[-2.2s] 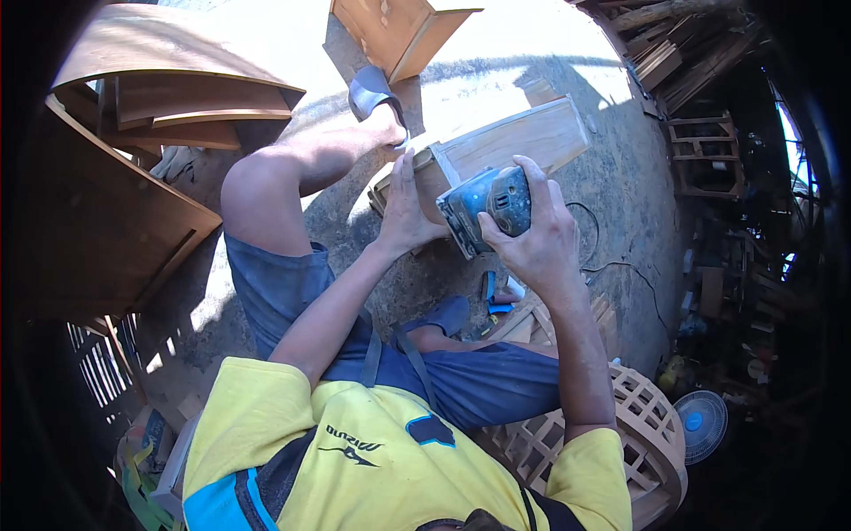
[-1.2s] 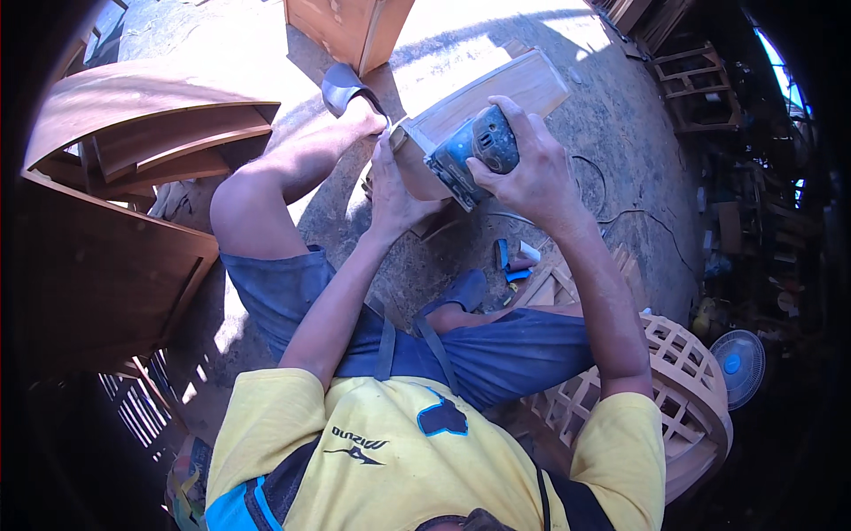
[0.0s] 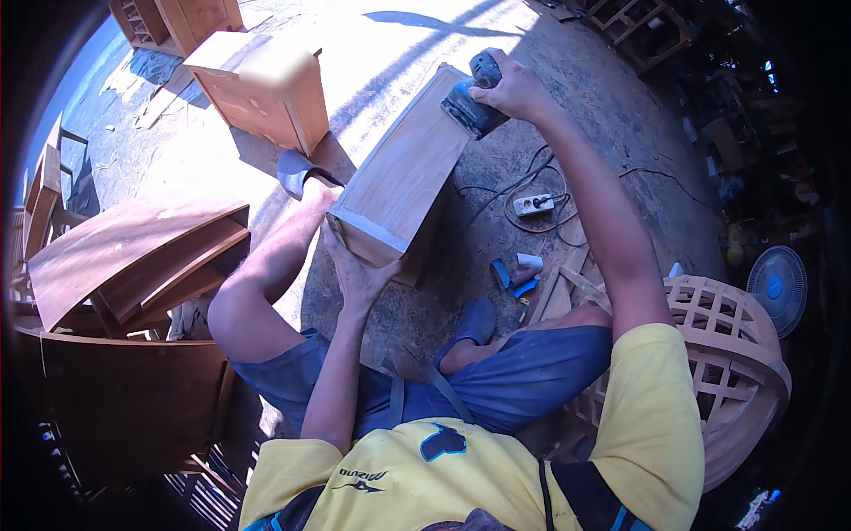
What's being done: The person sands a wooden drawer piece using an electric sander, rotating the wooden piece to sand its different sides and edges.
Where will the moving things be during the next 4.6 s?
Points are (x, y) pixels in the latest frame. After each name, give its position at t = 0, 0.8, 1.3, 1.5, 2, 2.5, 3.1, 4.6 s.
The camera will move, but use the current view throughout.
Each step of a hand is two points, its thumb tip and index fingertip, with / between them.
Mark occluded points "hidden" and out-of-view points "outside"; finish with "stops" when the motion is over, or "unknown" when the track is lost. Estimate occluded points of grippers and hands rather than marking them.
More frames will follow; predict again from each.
blue electric palm sander: (477, 98) (436, 99) (379, 177) (378, 173) (462, 58) (453, 57) (447, 136) (433, 133)
left hand: (403, 259)/(322, 221) (403, 259)/(326, 221) (405, 260)/(327, 220) (402, 262)/(325, 223) (399, 268)/(319, 231) (400, 268)/(316, 232) (392, 269)/(312, 233) (349, 243)/(307, 206)
right hand: (468, 92)/(483, 51) (433, 97)/(435, 52) (387, 183)/(375, 122) (385, 181)/(370, 121) (451, 52)/(468, 20) (452, 50)/(470, 22) (444, 138)/(448, 83) (431, 137)/(443, 87)

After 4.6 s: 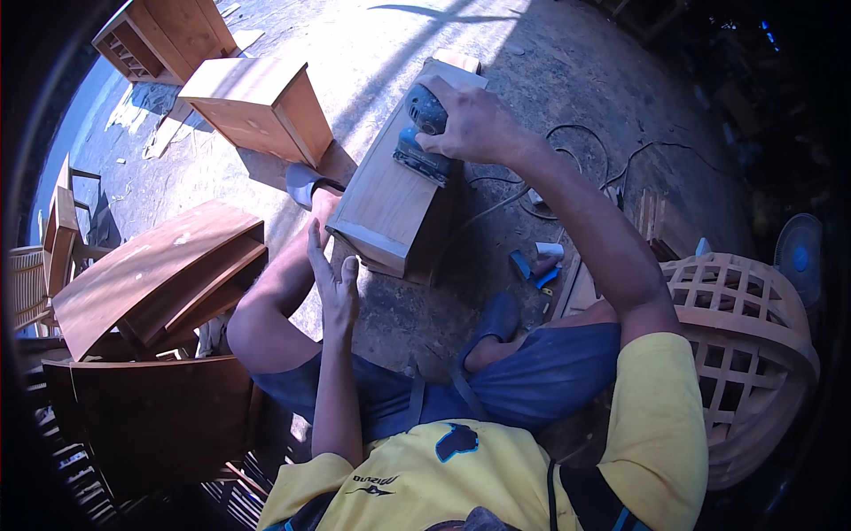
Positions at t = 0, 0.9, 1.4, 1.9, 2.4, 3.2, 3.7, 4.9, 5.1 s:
blue electric palm sander: (425, 134) (419, 131) (441, 64) (425, 131) (419, 177) (395, 184) (456, 71) (437, 120) (430, 129)
left hand: (354, 254)/(312, 221) (442, 91)/(418, 78) (463, 37)/(443, 29) (445, 98)/(419, 79) (432, 144)/(409, 122) (407, 141)/(378, 129) (474, 39)/(453, 27) (463, 89)/(438, 76) (454, 97)/(429, 84)
right hand: (423, 138)/(429, 86) (542, 160)/(531, 148) (550, 156)/(539, 144) (551, 152)/(538, 136) (560, 154)/(548, 138) (560, 159)/(548, 147) (546, 162)/(537, 149) (540, 168)/(532, 153) (534, 164)/(525, 147)

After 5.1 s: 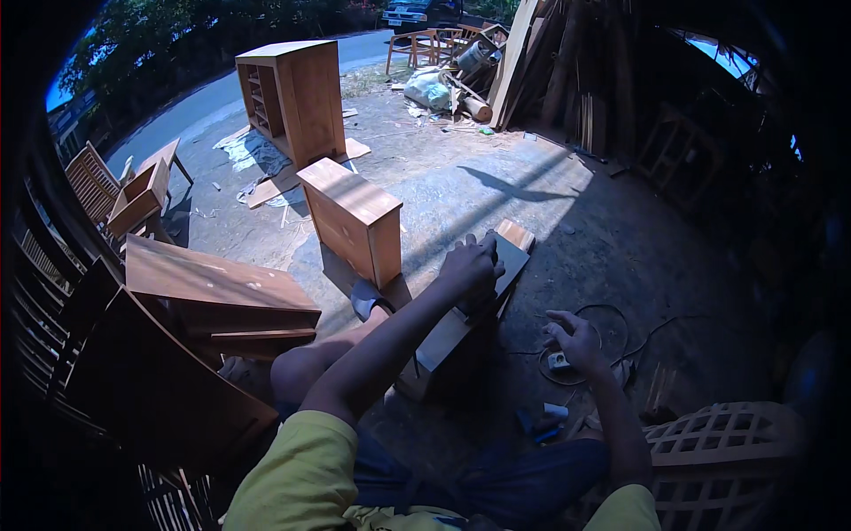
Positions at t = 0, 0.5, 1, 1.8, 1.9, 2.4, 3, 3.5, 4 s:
blue electric palm sander: (479, 285) (497, 271) (484, 279) (441, 320) (479, 284) (470, 289) (502, 252) (477, 264) (486, 252)
left hand: (502, 264)/(487, 250) (504, 236)/(503, 237) (447, 263)/(450, 245) (393, 334)/(403, 326) (405, 334)/(407, 327) (413, 341)/(408, 329) (396, 342)/(400, 331) (397, 343)/(399, 332) (407, 352)/(398, 332)
right hand: (550, 327)/(547, 313) (508, 247)/(521, 239) (479, 273)/(498, 239) (448, 325)/(433, 280) (482, 285)/(476, 246) (474, 282)/(470, 243) (499, 248)/(501, 214) (476, 261)/(473, 226) (483, 245)/(485, 212)

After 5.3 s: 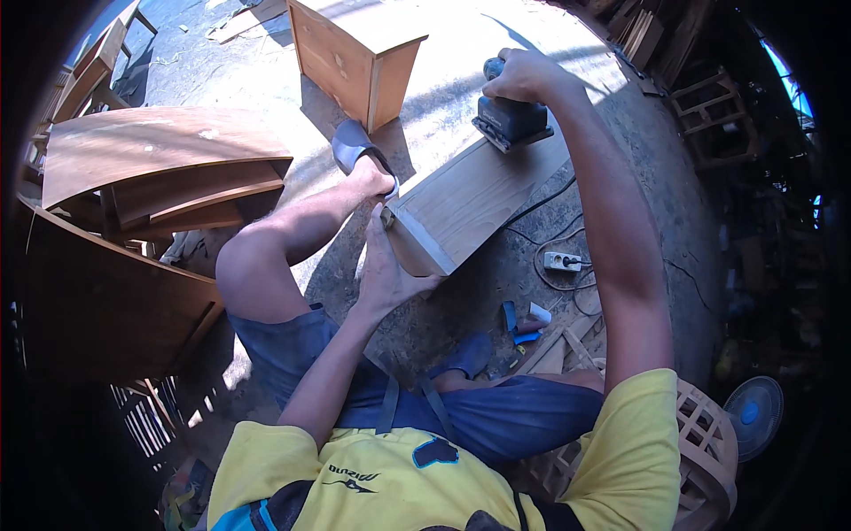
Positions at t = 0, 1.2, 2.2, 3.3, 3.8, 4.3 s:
blue electric palm sander: (509, 110) (394, 180) (406, 245) (506, 156) (546, 91) (578, 145)
left hand: (440, 272)/(376, 203) (441, 275)/(381, 199) (426, 260)/(394, 213) (443, 213)/(428, 167) (451, 218)/(438, 167) (446, 203)/(428, 158)
right hand: (483, 97)/(494, 61) (400, 182)/(409, 119) (401, 271)/(378, 227) (510, 149)/(528, 104) (549, 78)/(559, 58) (581, 142)/(605, 117)

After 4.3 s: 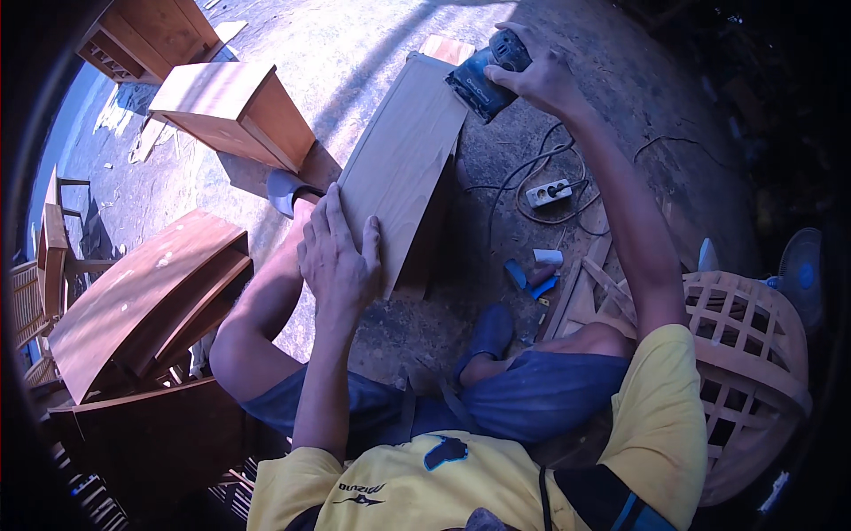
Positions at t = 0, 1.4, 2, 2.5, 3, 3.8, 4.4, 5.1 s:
blue electric palm sander: (487, 77) (382, 145) (326, 236) (294, 228) (402, 59) (338, 191) (349, 141) (381, 194)
left hand: (369, 220)/(330, 187) (310, 224)/(341, 205) (287, 229)/(336, 217) (294, 234)/(321, 216) (352, 249)/(340, 219) (347, 255)/(335, 223) (357, 256)/(344, 224) (349, 257)/(340, 224)
right hand: (487, 73)/(501, 29) (372, 140)/(360, 78) (326, 230)/(300, 166) (290, 221)/(275, 161) (381, 53)/(394, 6) (331, 182)/(314, 118) (324, 142)/(310, 94) (382, 187)/(357, 125)

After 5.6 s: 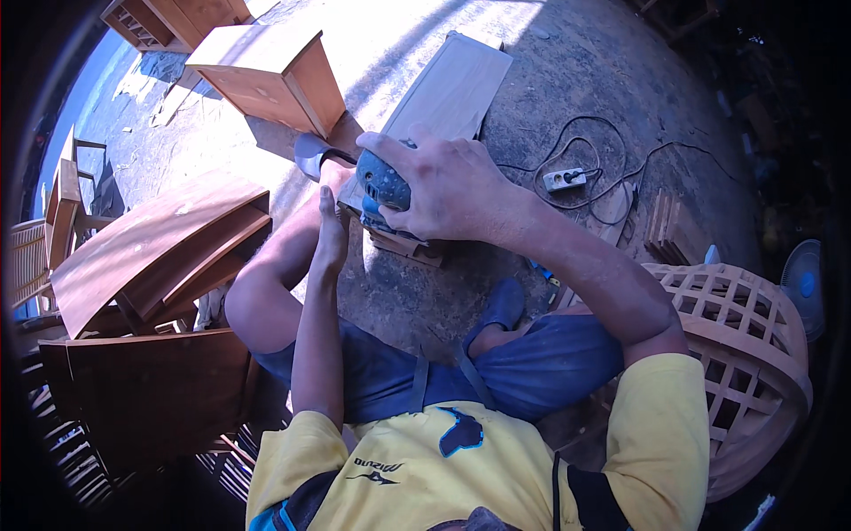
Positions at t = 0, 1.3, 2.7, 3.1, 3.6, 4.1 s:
blue electric palm sander: (387, 190) (446, 83) (510, 38) (476, 28) (474, 96) (404, 280)
left hand: (318, 185)/(355, 176) (342, 183)/(353, 172) (427, 213)/(412, 164) (433, 217)/(411, 162) (355, 216)/(351, 186) (333, 152)/(321, 127)
right hand: (392, 193)/(382, 124) (432, 76)/(440, 28) (493, 28)/outside (457, 22)/outside (464, 88)/(478, 41) (412, 307)/(382, 243)

